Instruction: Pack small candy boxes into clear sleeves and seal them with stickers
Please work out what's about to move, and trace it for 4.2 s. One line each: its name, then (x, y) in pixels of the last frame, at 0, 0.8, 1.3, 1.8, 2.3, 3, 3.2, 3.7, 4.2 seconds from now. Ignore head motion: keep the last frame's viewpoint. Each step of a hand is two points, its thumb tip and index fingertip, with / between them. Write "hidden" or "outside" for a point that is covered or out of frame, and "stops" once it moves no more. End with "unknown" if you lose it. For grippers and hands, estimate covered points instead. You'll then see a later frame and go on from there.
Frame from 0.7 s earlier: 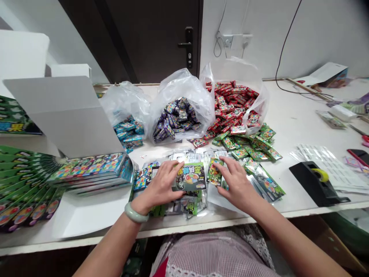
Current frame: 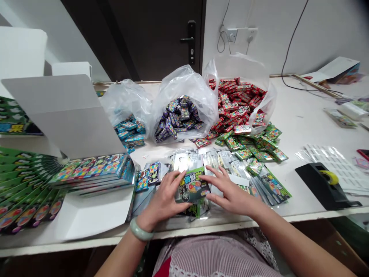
green and black printed candy sleeve: (192, 185) (177, 176) (183, 182) (188, 181) (192, 186) (172, 183) (168, 183) (174, 184) (190, 177)
small red candy box: hidden (234, 124) (223, 159) (214, 157) (212, 184) hidden hidden hidden hidden
small purple candy box: hidden hidden hidden hidden hidden hidden (171, 129) (215, 147) (211, 161)
left hand: (186, 202)/(185, 172) (173, 187)/(168, 163) (180, 195)/(175, 169) (183, 197)/(178, 170) (186, 202)/(183, 171) (167, 199)/(157, 171) (164, 199)/(153, 172) (171, 195)/(162, 170) (187, 194)/(180, 166)
right hand: (211, 193)/(202, 178) (228, 129)/(227, 124) (224, 149)/(222, 148) (214, 163)/(215, 148) (216, 191)/(200, 173) (172, 139)/(173, 132) (172, 136)/(171, 131) (215, 149)/(214, 148) (217, 166)/(214, 149)

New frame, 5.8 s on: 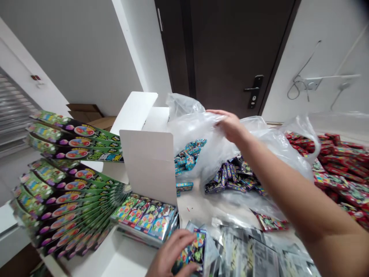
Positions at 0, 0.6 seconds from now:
green and black printed candy sleeve: (183, 260) outside
clear plastic bag of blue candy boxes: (193, 145) (215, 159)
left hand: (190, 260)/(195, 233) (229, 105)/(203, 95)
right hand: (210, 122)/(206, 114) (278, 199)/(262, 185)

